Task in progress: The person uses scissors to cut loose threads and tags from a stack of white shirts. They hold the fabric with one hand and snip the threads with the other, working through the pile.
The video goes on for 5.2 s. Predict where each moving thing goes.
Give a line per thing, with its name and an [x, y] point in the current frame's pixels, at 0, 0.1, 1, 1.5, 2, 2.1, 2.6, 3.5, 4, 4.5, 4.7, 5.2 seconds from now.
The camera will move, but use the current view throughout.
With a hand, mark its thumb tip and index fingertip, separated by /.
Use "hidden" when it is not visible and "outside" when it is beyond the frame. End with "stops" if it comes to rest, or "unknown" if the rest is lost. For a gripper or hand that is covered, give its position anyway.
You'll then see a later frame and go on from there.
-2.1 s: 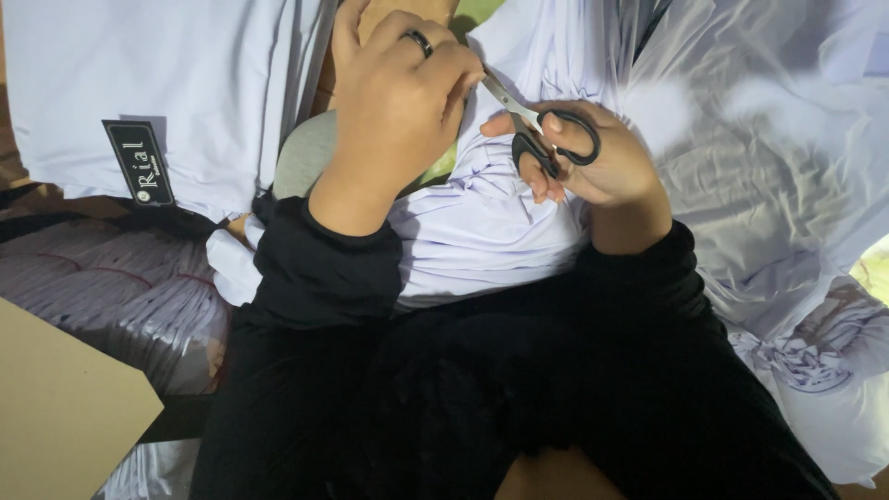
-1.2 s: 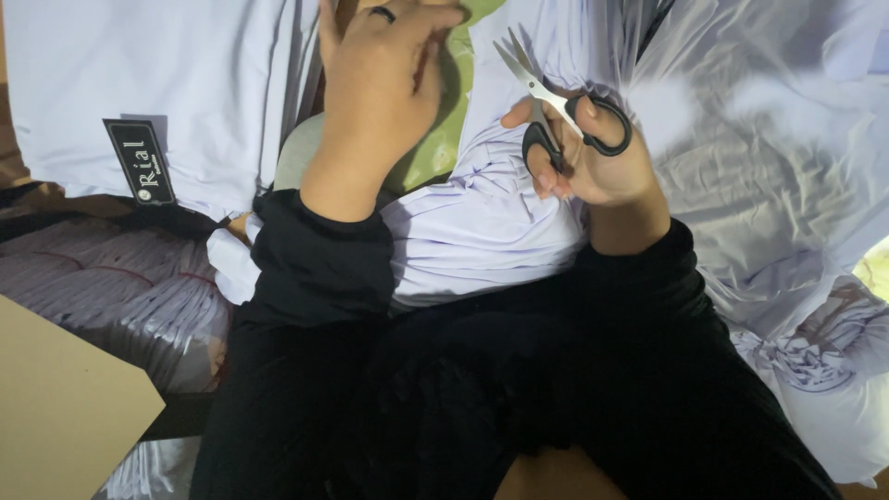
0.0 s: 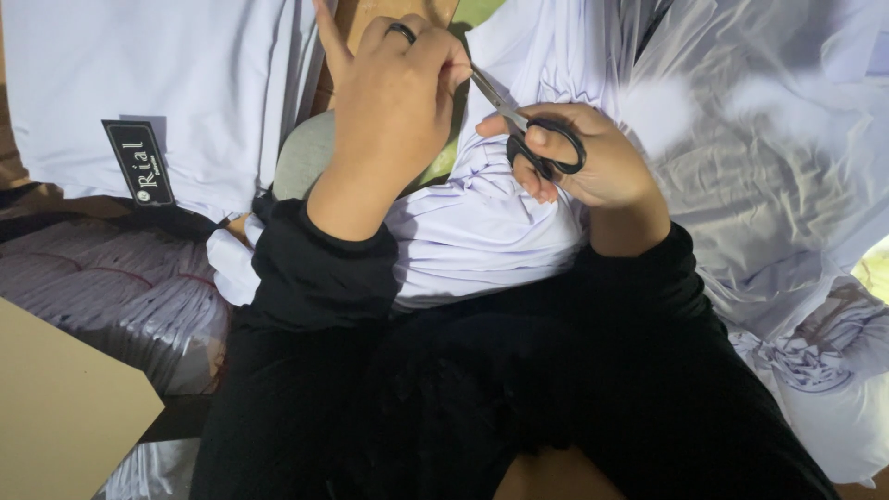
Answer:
black-handled scissors: [524, 125] [524, 126] [518, 124] [514, 124] [563, 88] [562, 89] [597, 96] [693, 55] [689, 56] [686, 55] [684, 69] [698, 58]
left hand: [433, 60]/[446, 83] [435, 59]/[447, 84] [435, 73]/[448, 98] [452, 71]/[448, 97] [423, 67]/[440, 46] [467, 57]/[454, 68] [488, 61]/[482, 59] [496, 74]/[498, 47] [449, 26]/[459, 51] [505, 61]/[485, 46] [518, 69]/[514, 72] [470, 64]/[486, 67]
right hand: [527, 132]/[483, 128] [526, 134]/[482, 129] [524, 135]/[480, 131] [517, 142]/[479, 125] [606, 97]/[521, 109] [608, 95]/[522, 108] [656, 118]/[555, 108] [742, 90]/[683, 21] [735, 92]/[674, 27] [732, 91]/[668, 29] [740, 117]/[671, 42] [746, 101]/[693, 19]

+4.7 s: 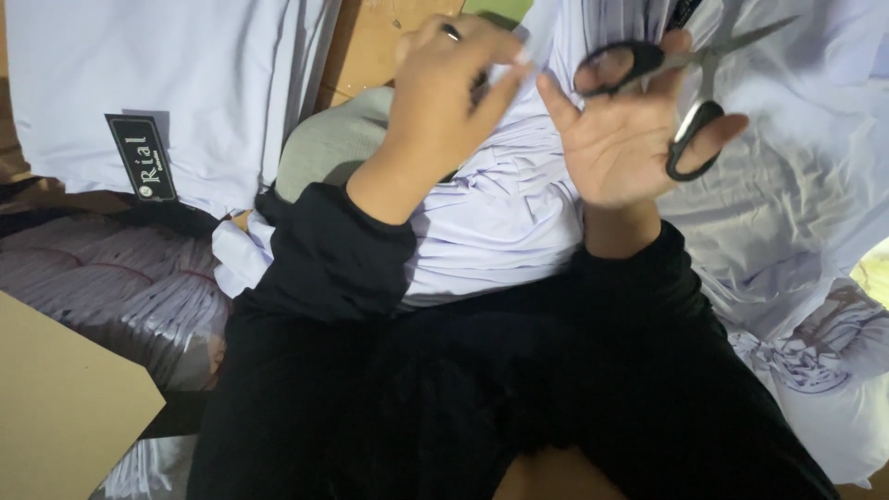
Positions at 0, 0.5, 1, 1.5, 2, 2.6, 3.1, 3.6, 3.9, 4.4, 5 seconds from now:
black-handled scissors: [688, 69] [702, 59] [698, 61] [694, 60] [690, 62] [688, 63] [686, 62] [599, 86] [545, 115] [540, 120] [547, 108]
left hand: [522, 68]/[518, 71] [474, 63]/[490, 65] [511, 92]/[513, 71] [470, 55]/[482, 63] [520, 91]/[514, 61] [473, 65]/[483, 71] [514, 83]/[506, 72] [460, 66]/[473, 78] [474, 53]/[472, 73] [463, 49]/[477, 73] [492, 96]/[482, 83]
right hand: [742, 118]/[676, 42] [749, 102]/[698, 19] [741, 104]/[685, 32] [737, 105]/[678, 31] [732, 106]/[675, 34] [730, 107]/[669, 34] [727, 106]/[666, 35] [646, 102]/[552, 84] [569, 105]/[503, 141] [554, 118]/[498, 136] [574, 98]/[504, 132]

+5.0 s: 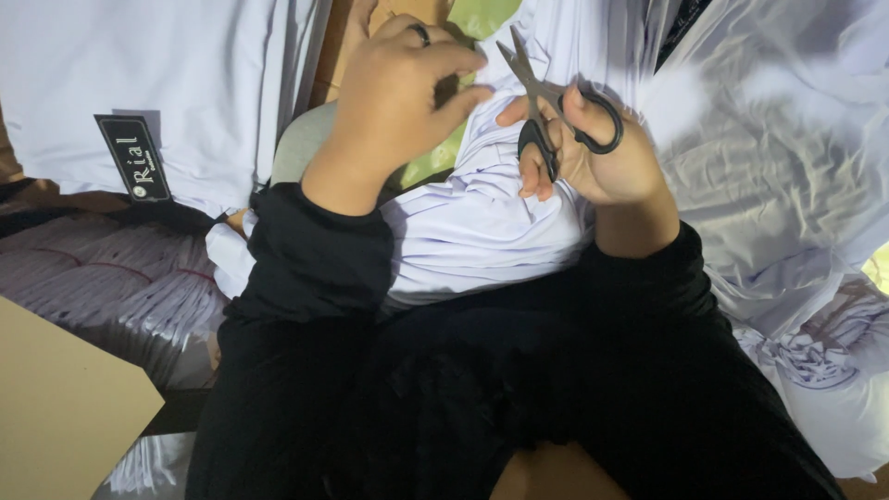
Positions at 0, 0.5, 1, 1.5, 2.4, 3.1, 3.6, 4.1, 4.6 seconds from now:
black-handled scissors: [546, 100] [539, 115] [535, 122] [577, 98] [679, 37] [673, 42] [591, 78] [560, 109] [554, 121]
left hand: [490, 87]/[479, 74] [454, 62]/[459, 85] [453, 64]/[452, 86] [487, 48]/[488, 38] [496, 71]/[506, 52] [459, 65]/[479, 72] [417, 19]/outside [489, 61]/[496, 70] [475, 47]/[482, 72]
right hand: [574, 90]/[502, 125] [561, 106]/[500, 142] [540, 122]/[495, 136] [637, 104]/[537, 129] [754, 69]/[674, 10] [734, 70]/[651, 8] [618, 80]/[544, 82] [573, 115]/[520, 115] [574, 108]/[510, 144]

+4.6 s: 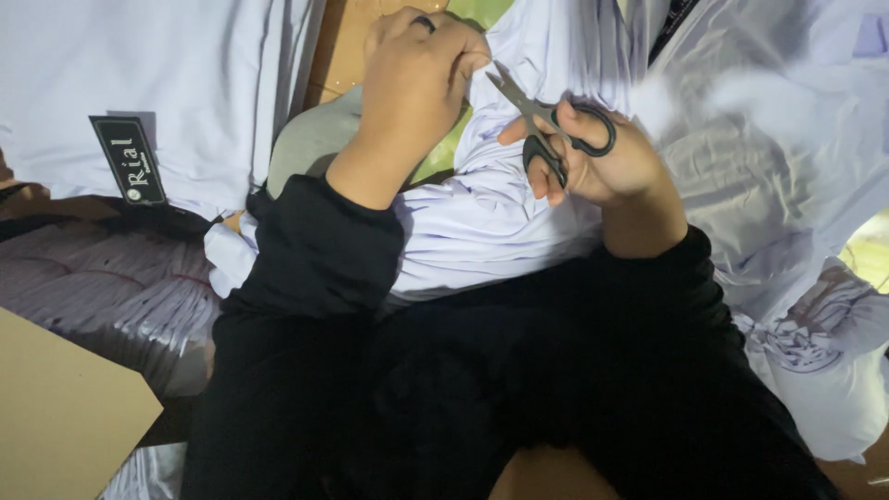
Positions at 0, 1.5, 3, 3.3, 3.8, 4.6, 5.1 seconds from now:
black-handled scissors: [545, 115] [564, 94] [529, 120] [563, 104] [642, 59] [652, 42] [541, 128]
left hand: [466, 45]/[474, 69] [453, 34]/[451, 59] [429, 42]/[440, 28] [483, 59]/[479, 51] [532, 217]/[561, 185] [455, 71]/[470, 89] [456, 66]/[462, 82]
right hand: [564, 102]/[502, 139] [609, 93]/[521, 114] [546, 124]/[495, 110] [608, 105]/[522, 132] [703, 102]/[589, 36] [693, 61]/[612, 23] [554, 122]/[506, 150]

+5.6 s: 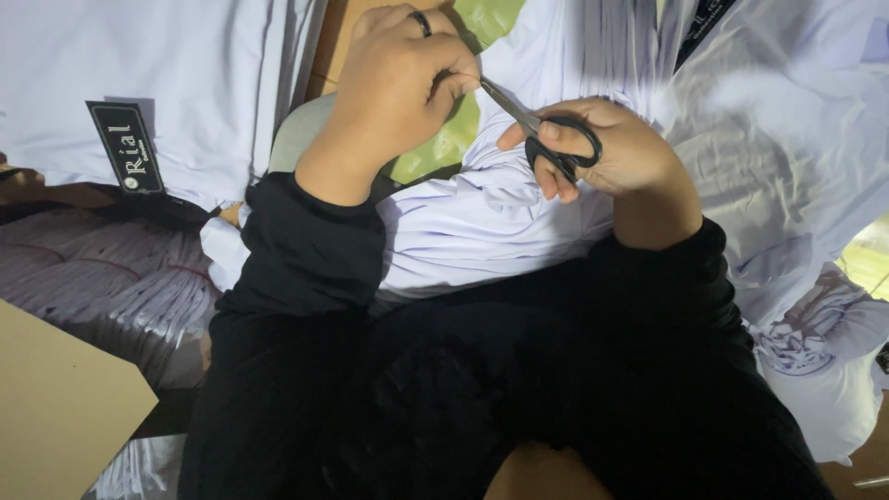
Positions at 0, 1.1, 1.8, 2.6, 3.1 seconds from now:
black-handled scissors: [536, 128] [549, 109] [558, 104] [574, 106] [570, 114]
left hand: [461, 70]/[465, 87] [449, 74]/[465, 93] [474, 71]/[487, 97] [483, 94]/[490, 78] [472, 58]/[477, 84]
right hand: [538, 127]/[503, 144] [567, 100]/[510, 135] [589, 94]/[523, 138] [612, 97]/[534, 140] [595, 101]/[529, 146]

